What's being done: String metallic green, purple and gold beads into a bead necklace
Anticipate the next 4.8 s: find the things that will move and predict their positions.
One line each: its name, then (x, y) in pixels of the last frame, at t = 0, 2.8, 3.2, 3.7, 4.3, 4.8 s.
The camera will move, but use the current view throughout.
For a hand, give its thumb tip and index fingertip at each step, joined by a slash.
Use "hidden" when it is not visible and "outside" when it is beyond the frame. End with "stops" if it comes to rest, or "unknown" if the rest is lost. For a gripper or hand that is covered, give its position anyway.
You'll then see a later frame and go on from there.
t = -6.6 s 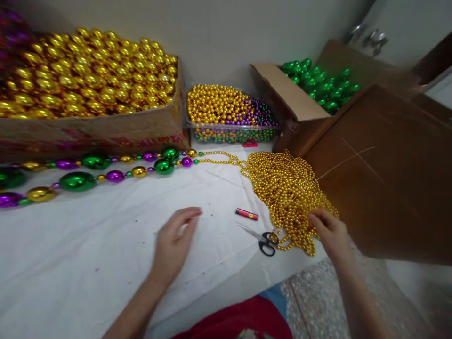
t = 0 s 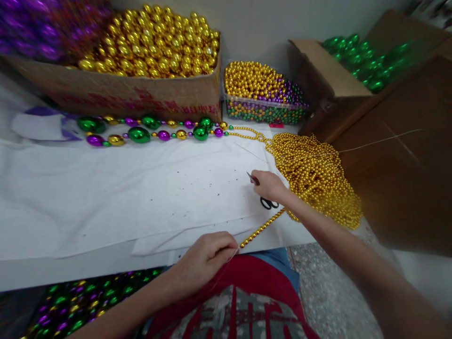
red lighter: (252, 178) (270, 186) stops
strand of small gold beads: (261, 229) hidden (205, 238) (203, 238) (228, 255) (238, 255)

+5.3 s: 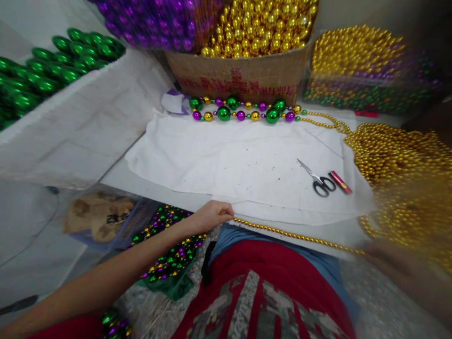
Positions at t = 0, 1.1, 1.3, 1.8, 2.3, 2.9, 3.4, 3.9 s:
strand of small gold beads: (293, 236) (280, 228) (280, 228) (277, 227) (278, 226) (282, 232) (285, 232) (277, 226)
right hand: (361, 253)/(360, 256) (353, 248)/(346, 247) (350, 247)/(350, 254) (343, 245)/(336, 242) (343, 244)/(338, 242) (343, 253)/(339, 249) (340, 250)/(338, 250) (345, 245)/(343, 247)

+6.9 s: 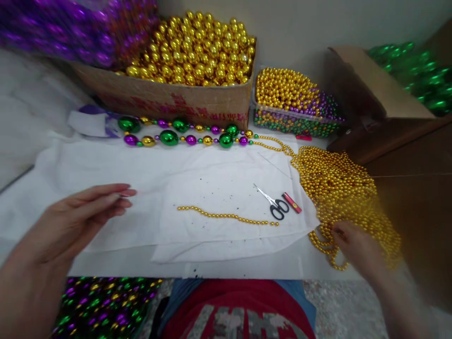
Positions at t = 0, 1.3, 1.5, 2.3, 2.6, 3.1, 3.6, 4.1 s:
black-handled scissors: (274, 204) (274, 204) (274, 204) (274, 204) (274, 204) (271, 204) (269, 204) (250, 224)
left hand: (133, 202)/(135, 190) (201, 208)/(207, 192) (187, 197)/(206, 191) (199, 211)/(203, 213) (203, 211)/(206, 214) (214, 195)/(210, 200) (216, 194)/(219, 195) (217, 202)/(215, 182)
right hand: (332, 230)/(332, 235) (324, 253)/(320, 254) (295, 225)/(294, 225) (214, 199)/(217, 203) (219, 201)/(224, 206) (247, 180)/(243, 182) (279, 210)/(273, 202) (252, 235)/(248, 222)

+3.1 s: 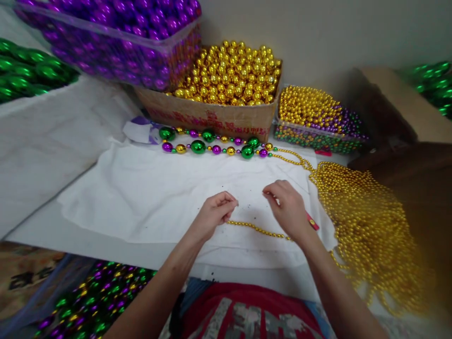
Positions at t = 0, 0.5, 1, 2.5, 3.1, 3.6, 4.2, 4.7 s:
black-handled scissors: (288, 218) (286, 216) (271, 234) (300, 223) (299, 228) stops
left hand: (239, 204)/(234, 207) (241, 203)/(242, 204) (241, 210)/(237, 190) (212, 206)/(209, 207) (218, 205)/(215, 207) (214, 197)/(212, 198) (206, 199)/(205, 200) (240, 212)/(241, 201)
right hand: (270, 192)/(266, 194) (296, 223)/(290, 215) (271, 245)/(267, 232) (307, 229)/(297, 222) (247, 202)/(238, 200) (290, 216)/(289, 220) (292, 234)/(296, 242) unknown

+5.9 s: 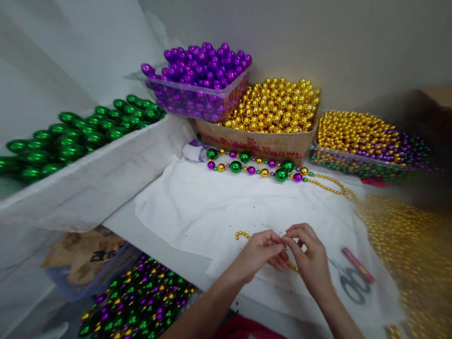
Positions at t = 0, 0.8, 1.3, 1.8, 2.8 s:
left hand: (288, 246)/(285, 248) (228, 221)/(230, 226) (254, 209)/(253, 212) (271, 217)/(266, 219) (289, 232)/(285, 237)
right hand: (286, 239)/(285, 245) (208, 190)/(210, 192) (265, 229)/(264, 233) (279, 237)/(277, 239) (289, 231)/(288, 229)

